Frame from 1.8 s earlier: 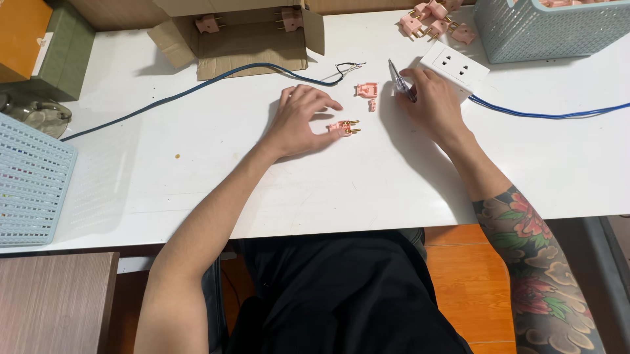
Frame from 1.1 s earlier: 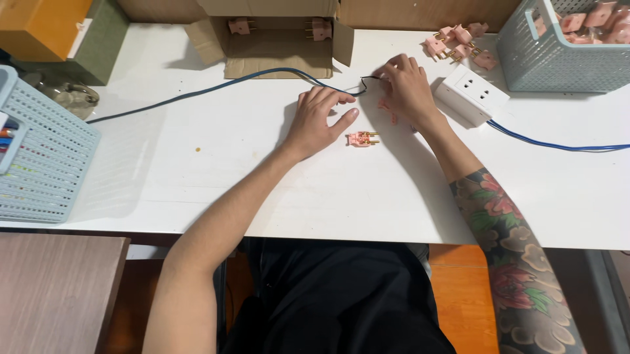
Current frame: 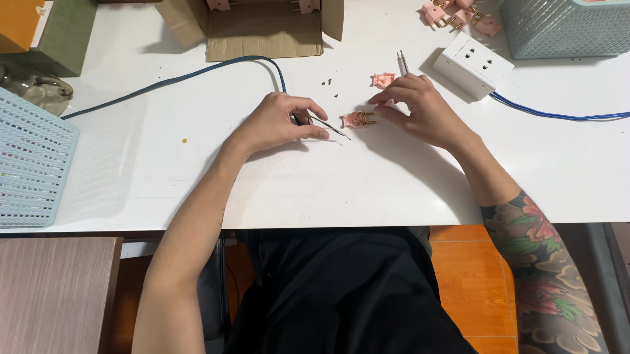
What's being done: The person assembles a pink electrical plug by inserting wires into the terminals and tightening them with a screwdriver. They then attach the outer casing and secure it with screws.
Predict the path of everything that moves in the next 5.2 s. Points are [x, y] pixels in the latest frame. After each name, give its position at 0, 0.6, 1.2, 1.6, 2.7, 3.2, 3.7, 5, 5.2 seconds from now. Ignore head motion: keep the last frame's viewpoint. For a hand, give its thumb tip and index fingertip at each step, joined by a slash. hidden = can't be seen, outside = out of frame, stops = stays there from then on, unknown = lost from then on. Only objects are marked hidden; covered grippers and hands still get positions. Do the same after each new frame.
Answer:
left hand: [328, 139]/[326, 122] [329, 123]/[329, 127] [339, 126]/[337, 120] [348, 119]/[350, 118] [346, 121]/[349, 101] [346, 118]/[355, 118] [337, 108]/[342, 95] [350, 136]/[352, 116] [350, 136]/[352, 117]
right hand: [374, 110]/[373, 102] [358, 132]/[358, 126] [362, 116]/[362, 112] [365, 112]/[364, 108] [361, 120]/[363, 117] [361, 122]/[362, 119] [367, 118]/[368, 110] [362, 116]/[362, 112] [361, 116]/[358, 113]

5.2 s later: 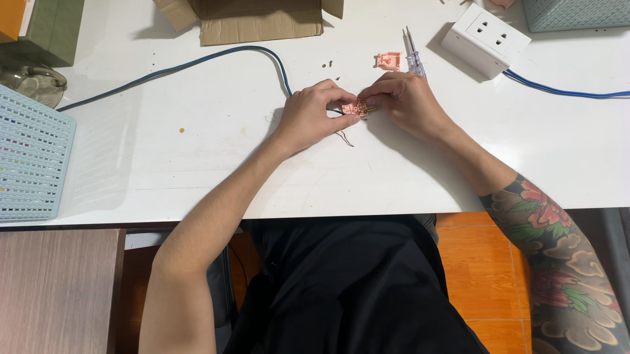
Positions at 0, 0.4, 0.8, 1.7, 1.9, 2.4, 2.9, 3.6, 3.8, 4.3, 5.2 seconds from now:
left hand: [353, 122]/[354, 102] [355, 122]/[354, 102] [355, 122]/[355, 103] [354, 121]/[354, 101] [354, 123]/[353, 100] [342, 101]/[352, 94] [357, 105]/[354, 89] [353, 96]/[352, 94] [352, 95]/[349, 92] [352, 96]/[351, 91] [356, 101]/[354, 95]

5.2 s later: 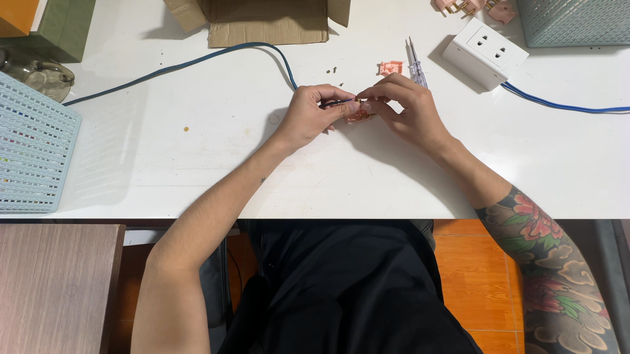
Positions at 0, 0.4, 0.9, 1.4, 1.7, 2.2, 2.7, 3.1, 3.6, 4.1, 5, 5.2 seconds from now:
dark blue cable with stripped ends: [209, 56] [210, 57] [210, 58] [209, 59] [203, 54] [220, 59] [213, 51] [203, 62] [209, 87] [195, 64] [195, 53] [192, 55]
brass plug pin: [361, 99] [359, 96] [361, 100] [361, 105] [359, 107] [362, 108] [359, 110] [355, 107] [361, 120] [363, 95] [377, 73] [377, 69]
left hand: [359, 106]/[357, 100] [359, 104]/[357, 99] [363, 109]/[360, 100] [360, 111]/[359, 103] [354, 112]/[354, 103] [356, 115]/[361, 106] [352, 117]/[356, 108] [351, 119]/[351, 107] [359, 135]/[357, 123] [357, 116]/[349, 78] [358, 86]/[361, 77] [353, 80]/[358, 75]
right hand: [365, 102]/[364, 96] [363, 102]/[358, 96] [369, 98]/[364, 96] [368, 104]/[365, 101] [366, 108]/[365, 103] [366, 109]/[365, 104] [362, 112]/[361, 106] [363, 111]/[360, 103] [367, 124]/[363, 118] [366, 99]/[364, 92] [378, 77]/[378, 67] [378, 72]/[377, 65]

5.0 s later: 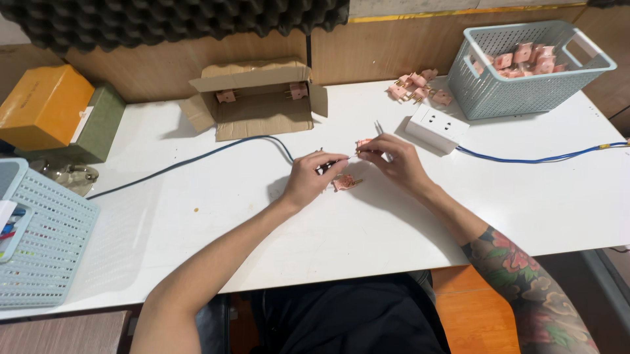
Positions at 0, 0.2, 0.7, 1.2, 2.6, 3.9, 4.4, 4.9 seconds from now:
brass plug pin: [358, 152] [358, 149] [357, 156] [357, 158] [352, 162] stops
left hand: [345, 163]/[347, 157] [341, 159]/[344, 155] [342, 165]/[345, 161] [341, 164]/[343, 161] [348, 164]/[345, 151] [344, 168]/[344, 151] [346, 169]/[347, 153] [344, 170]/[344, 144]
right hand: [360, 155]/[359, 148] [359, 152]/[358, 147] [361, 157]/[358, 152] [358, 159]/[357, 154] [356, 163]/[353, 158] stops

